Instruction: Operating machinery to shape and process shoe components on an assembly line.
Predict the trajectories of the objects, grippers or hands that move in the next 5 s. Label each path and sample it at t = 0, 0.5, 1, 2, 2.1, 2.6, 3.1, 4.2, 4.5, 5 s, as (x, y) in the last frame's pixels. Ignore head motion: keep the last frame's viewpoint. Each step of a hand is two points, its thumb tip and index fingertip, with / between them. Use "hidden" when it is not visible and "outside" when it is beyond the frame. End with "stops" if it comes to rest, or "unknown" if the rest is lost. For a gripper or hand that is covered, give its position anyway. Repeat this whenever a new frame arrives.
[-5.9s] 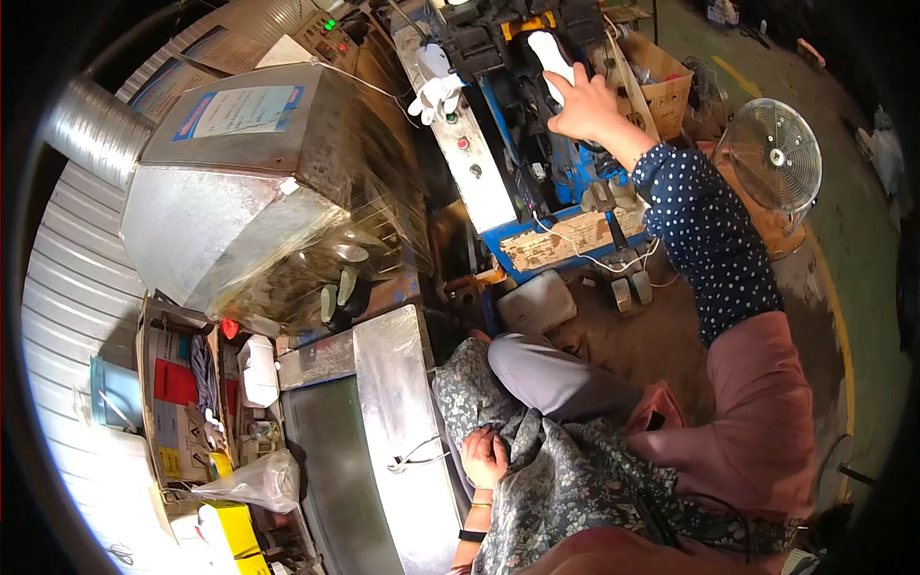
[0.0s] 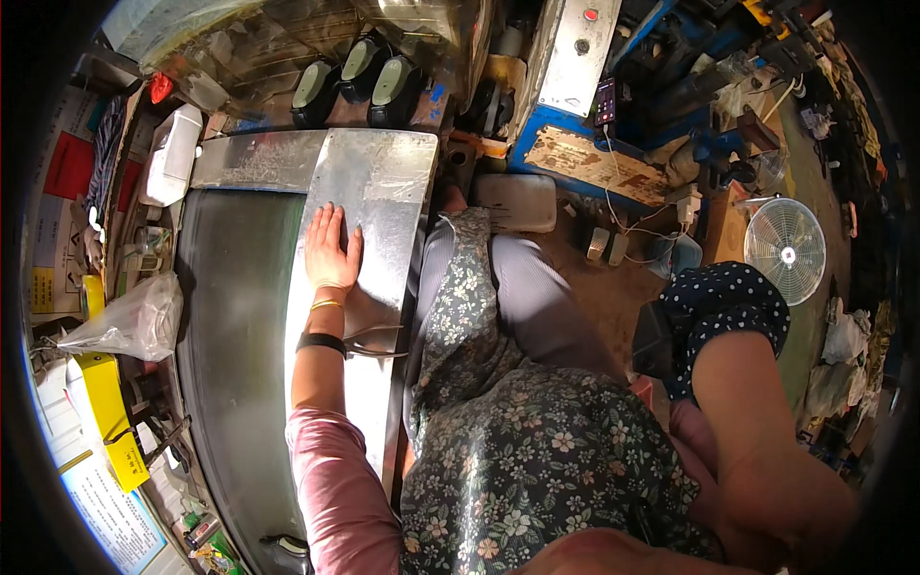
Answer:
black leather shoe on a green last: (394, 95) (394, 95) (394, 95) (375, 71) stops

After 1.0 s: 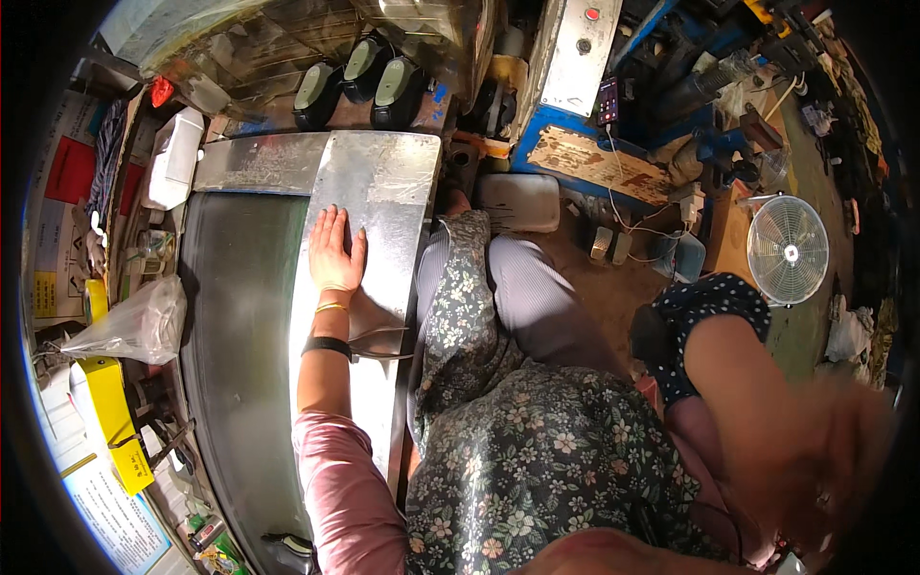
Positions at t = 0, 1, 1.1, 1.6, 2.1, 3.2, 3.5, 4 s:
black leather shoe on a green last: (397, 93) (376, 72) stops

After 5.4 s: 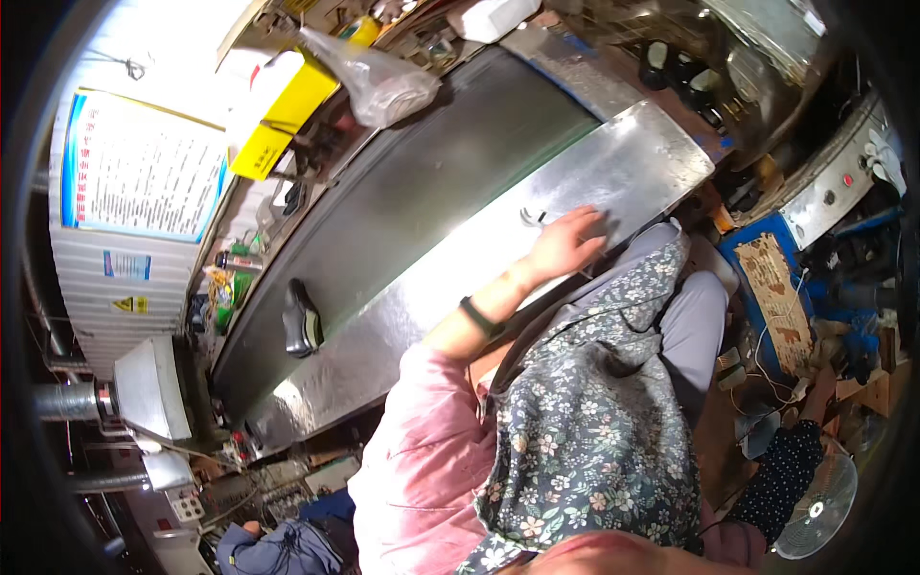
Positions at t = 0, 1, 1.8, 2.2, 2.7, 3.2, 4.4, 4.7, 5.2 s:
black leather shoe on a green last: (300, 319) (324, 313) (708, 420) (753, 384) (754, 344) (704, 319) (714, 342) (685, 304) (671, 296)
left hand: (590, 241)/(588, 215) (335, 303)/(333, 315) (638, 380)/(628, 386) (682, 237)/(695, 254) (680, 240)/(688, 250) (654, 266)/(650, 234) (637, 231)/(649, 220) (619, 234)/(600, 245) (602, 249)/(606, 245)
right hand: (823, 357)/(815, 367) (825, 357)/(826, 361) (707, 387)/(762, 334) (686, 309)/(707, 277) (686, 290)/(695, 263) (677, 289)/(652, 311) (654, 303)/(663, 275) (629, 289)/(657, 263) (635, 289)/(655, 264)

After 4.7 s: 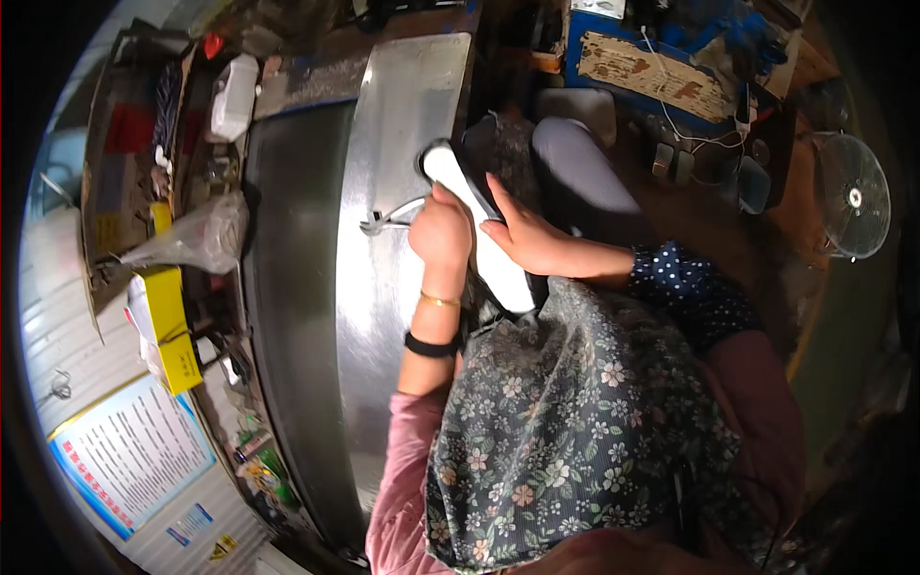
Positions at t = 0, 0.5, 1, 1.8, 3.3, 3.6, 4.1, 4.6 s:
black leather shoe on a green last: (479, 230) (476, 215) (480, 169) hidden hidden hidden hidden hidden
left hand: (438, 184)/(438, 206) (435, 211)/(444, 199) (399, 205)/(428, 166) (522, 231)/(516, 202) (504, 227)/(499, 206) stops
right hand: (483, 224)/(492, 173) (491, 217)/(493, 176) (546, 206)/(511, 147) unknown

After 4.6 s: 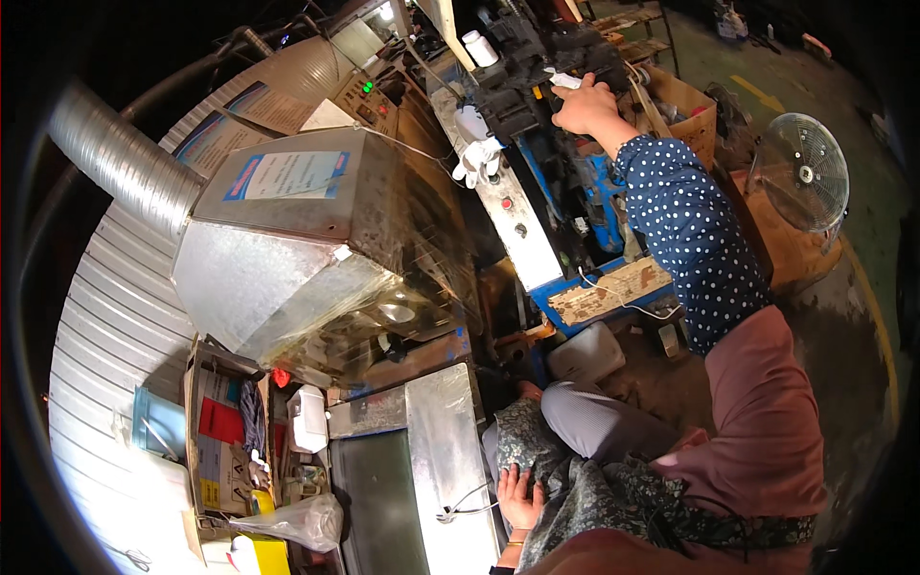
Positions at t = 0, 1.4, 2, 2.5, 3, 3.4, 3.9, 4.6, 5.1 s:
black leather shoe on a green last: (569, 88) (589, 132) (533, 461) (476, 419) (380, 364) stops
left hand: (538, 484)/(528, 472) (540, 482)/(531, 471) (499, 484)/(495, 464) (490, 516)/(462, 503) (491, 515)/(463, 502) (487, 515)/(456, 508) (539, 501)/(508, 488) (445, 495)/(441, 490) (528, 541)/(521, 525)
right hand: (561, 117)/(557, 86) (612, 193)/(606, 138) (546, 470)/(522, 429) (464, 408)/(462, 404) (491, 516)/(481, 512) (532, 511)/(524, 511) (536, 491)/(524, 487) (498, 432)/(493, 422) (525, 476)/(517, 469)

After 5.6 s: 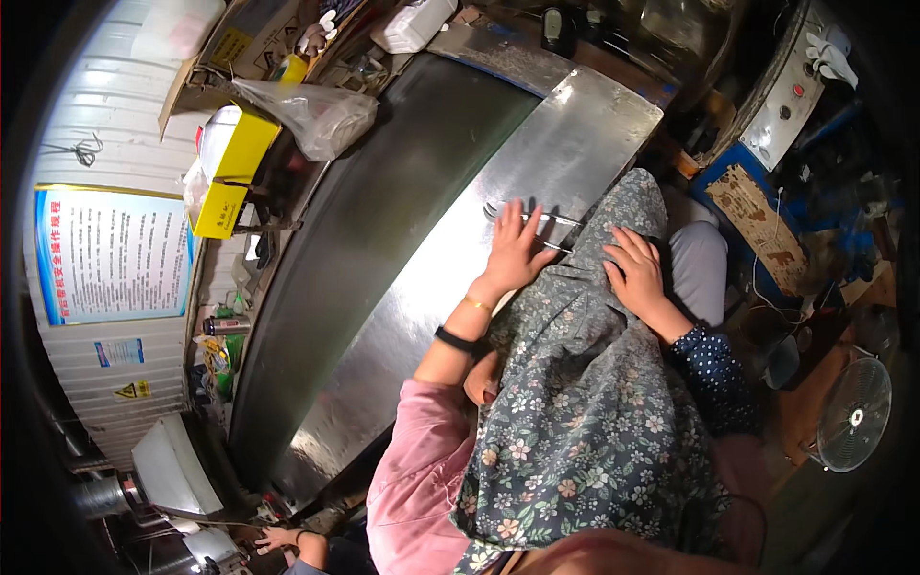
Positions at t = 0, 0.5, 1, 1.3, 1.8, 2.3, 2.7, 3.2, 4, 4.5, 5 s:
brown leather shoe on a last: hidden hidden (356, 376) (356, 376) (356, 376) (356, 376) (356, 376) (356, 376) (356, 376) (356, 376) (346, 356)
left hand: (549, 249)/(540, 212) (575, 216)/(575, 190) (559, 203)/(556, 180) (556, 201)/(552, 177) (552, 200)/(551, 177) (552, 200)/(551, 176) (553, 200)/(551, 176) (553, 201)/(552, 176) (554, 203)/(552, 179) (474, 247)/(457, 223) (366, 337)/(339, 327)
right hand: (610, 265)/(609, 249) (614, 267)/(613, 252) (605, 258)/(604, 249) (604, 256)/(603, 246) (603, 256)/(602, 246) (604, 256)/(602, 247) (605, 257)/(603, 248) (606, 257)/(604, 247) (609, 257)/(607, 248) (617, 252)/(615, 243) (607, 238)/(607, 233)

